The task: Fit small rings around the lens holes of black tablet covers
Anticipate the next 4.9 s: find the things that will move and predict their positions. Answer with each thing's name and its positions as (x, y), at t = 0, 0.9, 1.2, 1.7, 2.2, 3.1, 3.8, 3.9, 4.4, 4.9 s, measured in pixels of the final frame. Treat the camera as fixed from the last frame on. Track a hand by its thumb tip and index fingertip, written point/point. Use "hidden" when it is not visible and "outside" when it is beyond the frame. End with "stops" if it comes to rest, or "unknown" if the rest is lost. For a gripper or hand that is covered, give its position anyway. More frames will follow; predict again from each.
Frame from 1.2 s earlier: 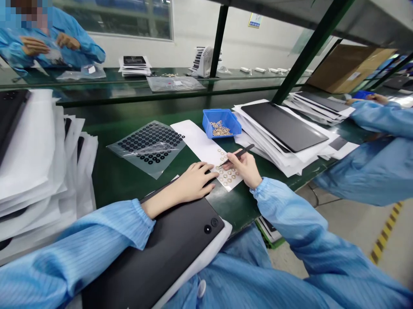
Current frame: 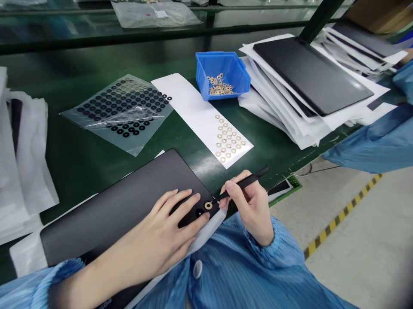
black tweezers: (244, 183) (245, 182) (245, 182) (245, 182) (245, 184) (247, 189) (247, 188) (248, 188) (253, 196) (261, 193)
small gold adhesive ring: (208, 206) (209, 206) (208, 206) (208, 206) (208, 206) hidden (208, 205) (208, 205) (209, 205) (218, 213)
left hand: (190, 232)/(210, 217) (191, 231)/(208, 217) (192, 230)/(209, 216) (191, 231)/(211, 214) (191, 229)/(210, 215) (199, 225)/(210, 205) (191, 222)/(207, 208) (194, 224)/(208, 207) (198, 221)/(203, 205) (197, 221)/(202, 204)
right hand: (225, 179)/(230, 190) (225, 179)/(230, 191) (226, 180)/(229, 192) (225, 179)/(230, 191) (225, 182)/(229, 193) (228, 187)/(229, 195) (233, 185)/(231, 193) (232, 184)/(231, 192) (227, 194)/(231, 199) (252, 189)/(249, 193)

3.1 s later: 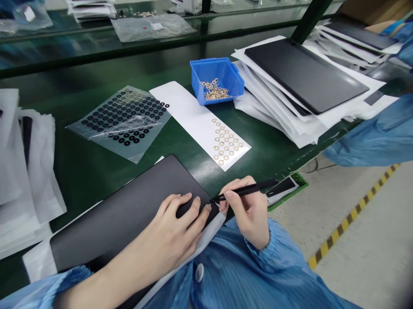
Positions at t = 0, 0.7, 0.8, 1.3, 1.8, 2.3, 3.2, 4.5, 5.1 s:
black tweezers: (244, 191) (244, 190) (244, 190) (250, 198) (256, 195) (228, 54) (138, 145) (132, 135) (176, 154)
black tablet cover on white sleeve: (134, 227) (135, 233) (136, 230) (135, 227) (133, 232) (129, 236) (114, 264) stops
small gold adhesive ring: hidden (207, 208) (207, 208) (208, 208) (215, 216) hidden hidden hidden hidden
left hand: (199, 229)/(209, 208) (192, 226)/(207, 211) (195, 227)/(207, 210) (198, 224)/(203, 209) (197, 224)/(202, 208) (195, 225)/(202, 209) (116, 143)/(126, 150) (127, 138)/(134, 139) (129, 165)/(104, 184)
right hand: (225, 189)/(227, 197) (229, 187)/(229, 195) (229, 187)/(228, 194) (225, 197)/(228, 201) (247, 191)/(244, 195) (213, 52)/(214, 56) (133, 152)/(134, 155) (132, 142)/(131, 145) (174, 178)/(175, 184)

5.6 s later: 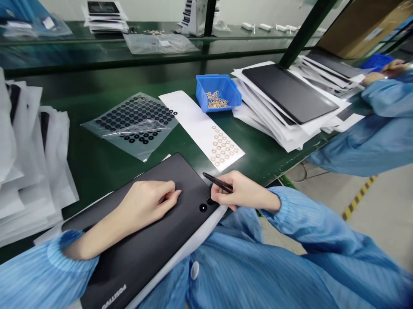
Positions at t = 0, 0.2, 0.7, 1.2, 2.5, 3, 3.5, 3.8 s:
black tweezers: (218, 182) (218, 183) (215, 186) (220, 180) (232, 173) (227, 172) (378, 139) (352, 110)
stack of black tablet covers with white sleeves: (281, 120) (281, 120) (281, 120) (281, 120) (281, 120) (281, 120) (281, 120) (273, 116)
left hand: (175, 190)/(163, 203) (175, 190)/(164, 204) (177, 189)/(165, 204) (150, 173)/(144, 169) unknown
right hand: (217, 200)/(216, 202) (217, 201)/(215, 203) (216, 200)/(220, 202) (208, 190)/(217, 187) (214, 177)/(216, 183) (219, 175)/(222, 183) (362, 118)/(325, 136) (343, 104)/(338, 107)

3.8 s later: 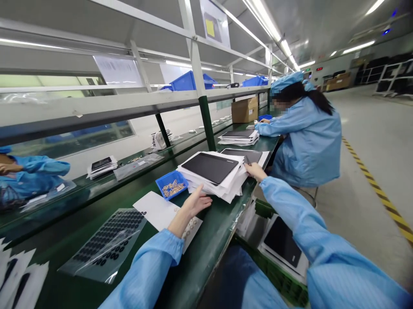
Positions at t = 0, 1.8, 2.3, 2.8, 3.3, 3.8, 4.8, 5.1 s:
black tweezers: (248, 160) (251, 146) (235, 201) (207, 231) (168, 249) (163, 245) stops
black tablet cover on white sleeve: (210, 167) (217, 158) (156, 260) outside outside outside outside outside
stack of black tablet covers with white sleeves: (212, 183) (223, 177) (178, 275) outside outside stops
right hand: (240, 161)/(242, 161) (240, 147)/(243, 157) (217, 209)/(221, 214) (187, 229)/(191, 240) (147, 265)/(153, 263) (145, 263)/(156, 273) (144, 267)/(154, 275) (143, 269)/(154, 275)

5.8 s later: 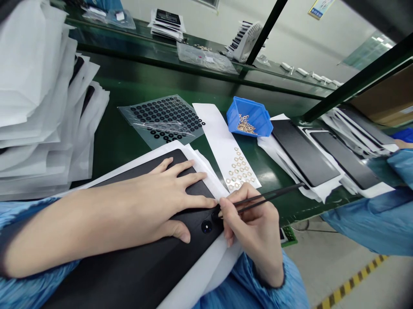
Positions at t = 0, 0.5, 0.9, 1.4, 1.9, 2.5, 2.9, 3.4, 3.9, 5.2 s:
black tweezers: (260, 198) (259, 197) (278, 218) (263, 200) (260, 196) (254, 116) (268, 89) (251, 113) (272, 102) (251, 144)
black tablet cover on white sleeve: (142, 236) (144, 236) (144, 237) (145, 235) (144, 237) (146, 234) (146, 235) (149, 230) (142, 230) hidden
left hand: (187, 235)/(214, 205) (186, 233)/(217, 204) (189, 235)/(217, 205) (188, 232)/(213, 206) (188, 235)/(217, 205) (188, 235)/(215, 204) (186, 235)/(214, 204) (188, 236)/(215, 204) (186, 213)/(207, 178) unknown
right hand: (218, 197)/(229, 213) (219, 196)/(230, 214) (236, 215)/(226, 216) (239, 209)/(234, 205) (236, 206)/(233, 205) (229, 124)/(236, 125) (240, 101)/(244, 101) (239, 117)/(245, 118) (253, 104)/(249, 116) (250, 127)/(227, 141)

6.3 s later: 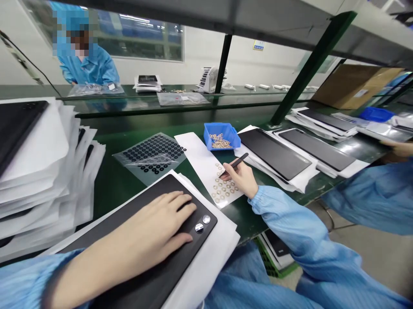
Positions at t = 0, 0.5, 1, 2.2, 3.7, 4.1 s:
black tweezers: (234, 165) (234, 166) (235, 196) (234, 198) (229, 194) (230, 193)
stack of black tablet covers with white sleeves: (142, 249) (145, 240) (142, 236) stops
right hand: (219, 162)/(227, 167) (219, 164)/(229, 170) (223, 196)/(223, 200) (211, 202)/(218, 206) (208, 201)/(217, 205) (208, 203)/(216, 204)

